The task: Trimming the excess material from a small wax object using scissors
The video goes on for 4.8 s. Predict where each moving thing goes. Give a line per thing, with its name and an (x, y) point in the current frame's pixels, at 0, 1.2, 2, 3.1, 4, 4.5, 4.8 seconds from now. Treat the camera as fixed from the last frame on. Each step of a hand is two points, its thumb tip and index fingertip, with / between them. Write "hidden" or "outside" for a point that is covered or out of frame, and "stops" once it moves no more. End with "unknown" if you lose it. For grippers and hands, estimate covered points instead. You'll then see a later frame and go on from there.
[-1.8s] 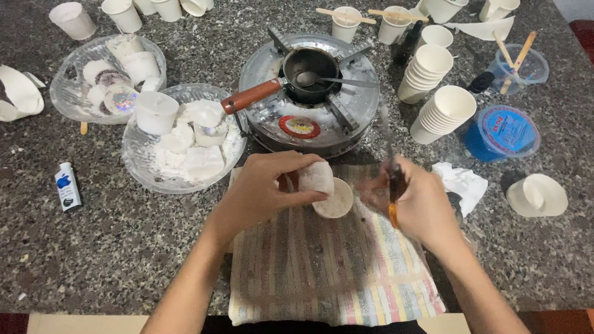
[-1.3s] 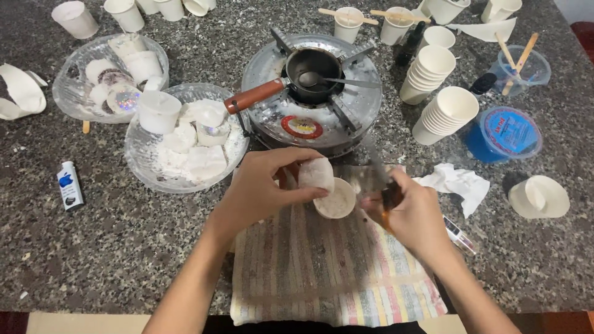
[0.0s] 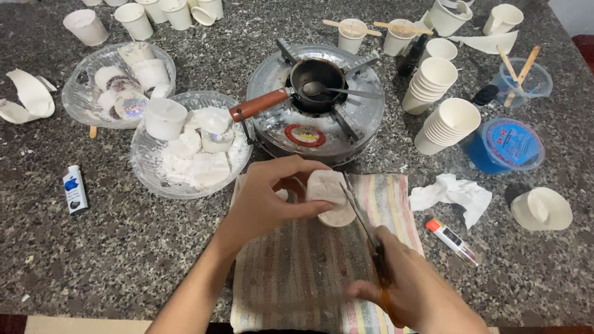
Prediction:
white wax chunk: (326, 188) (327, 196) (324, 198) (326, 200) (326, 203) (326, 202) (331, 195)
scissors with black and orange handles: (373, 247) (367, 259) (363, 263) (360, 265) (363, 262) (364, 262) (360, 267)
left hand: (333, 206)/(332, 175) (329, 201)/(337, 192) (325, 197)/(323, 207) (328, 204)/(329, 205) (328, 205)/(334, 202) (327, 204)/(326, 208) (326, 197)/(341, 189)
right hand: (342, 285)/(367, 248) (347, 278)/(362, 289) (342, 278)/(362, 297) (337, 280)/(356, 307) (339, 283)/(356, 304) (341, 277)/(366, 303) (347, 294)/(348, 302)

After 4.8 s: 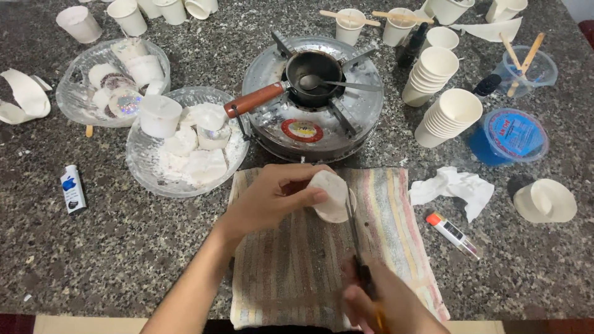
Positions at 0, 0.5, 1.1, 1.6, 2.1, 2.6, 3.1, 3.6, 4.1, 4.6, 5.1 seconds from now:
left hand: (324, 193)/(339, 184) (326, 194)/(340, 188) (326, 194)/(341, 191) (328, 198)/(339, 204) (330, 191)/(334, 200) (328, 196)/(338, 170) (329, 205)/(335, 172) (336, 219)/(314, 181) (339, 212)/(334, 187) (337, 208)/(334, 184) (332, 206)/(333, 190)
right hand: (347, 291)/(348, 297) (332, 280)/(342, 305) (342, 291)/(330, 295) (332, 269)/(337, 304) (333, 276)/(330, 296) (341, 277)/(330, 287) (323, 287)/(322, 252) (326, 291)/(334, 270) (331, 299)/(346, 220) (345, 281)/(353, 299) (347, 296)/(350, 276)

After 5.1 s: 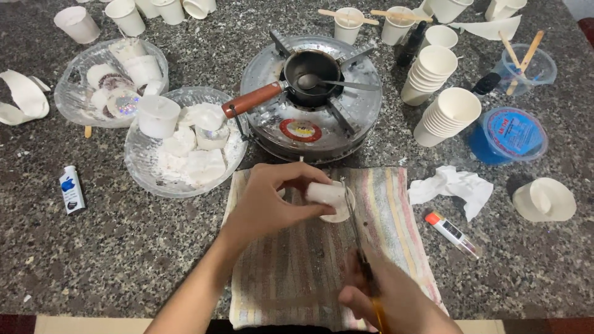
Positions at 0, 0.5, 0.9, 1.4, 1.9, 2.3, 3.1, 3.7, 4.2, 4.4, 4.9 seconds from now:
right hand: (345, 296)/(349, 276) (344, 282)/(360, 287) (353, 277)/(355, 298) (338, 282)/(365, 290) (338, 282)/(351, 302) (344, 295)/(353, 272) (349, 284)/(374, 303) (350, 280)/(354, 285) (361, 283)/(354, 291) (352, 288)/(356, 288) (347, 286)/(354, 296)

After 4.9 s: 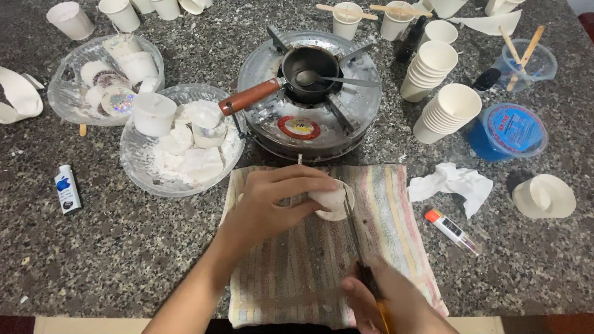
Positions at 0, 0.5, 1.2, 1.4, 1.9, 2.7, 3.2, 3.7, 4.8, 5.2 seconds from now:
scissors with black and orange handles: (361, 263) (359, 267) (361, 266) (360, 264) (358, 265) (361, 264) (355, 258) stops
right hand: (346, 285)/(353, 295) (338, 280)/(343, 303) (353, 288)/(346, 291) (360, 289)/(360, 260) (342, 279)/(351, 311) (359, 280)/(344, 289) (339, 274)/(348, 322) (332, 262)/(335, 305) (344, 273)/(328, 293) (339, 266)/(333, 285)

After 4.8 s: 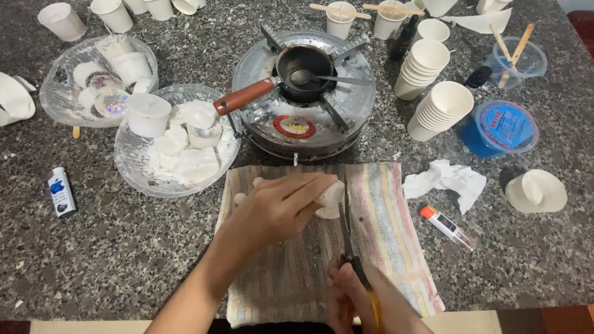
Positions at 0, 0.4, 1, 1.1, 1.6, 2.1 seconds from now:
white wax chunk: (329, 193) (329, 193) (326, 187) (324, 187) stops
left hand: (323, 196)/(332, 180) (324, 198)/(333, 181) (331, 196)/(331, 180) (328, 197)/(334, 185) (325, 189)/(334, 186) (325, 182)/(314, 191)
right hand: (340, 270)/(325, 291) (335, 263)/(330, 282) (325, 277)/(326, 291) (325, 271)/(335, 314) (324, 265)/(328, 297) (335, 275)/(333, 285)

